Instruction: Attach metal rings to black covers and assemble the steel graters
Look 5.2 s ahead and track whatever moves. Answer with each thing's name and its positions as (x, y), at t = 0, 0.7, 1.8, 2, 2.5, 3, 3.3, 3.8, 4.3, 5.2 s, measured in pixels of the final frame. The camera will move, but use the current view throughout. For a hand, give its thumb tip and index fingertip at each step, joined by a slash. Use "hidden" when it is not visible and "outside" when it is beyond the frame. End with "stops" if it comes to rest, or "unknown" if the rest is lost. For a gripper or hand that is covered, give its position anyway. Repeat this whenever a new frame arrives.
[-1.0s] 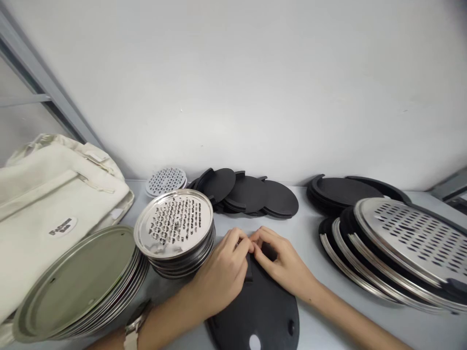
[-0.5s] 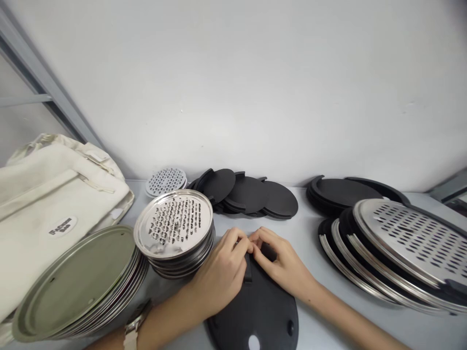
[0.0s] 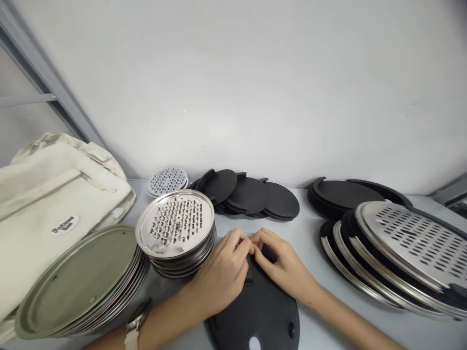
left hand: (241, 256)/(254, 258) (243, 257)/(254, 260) (243, 263)/(255, 261) (245, 266)/(257, 264) (244, 260)/(256, 263) stops

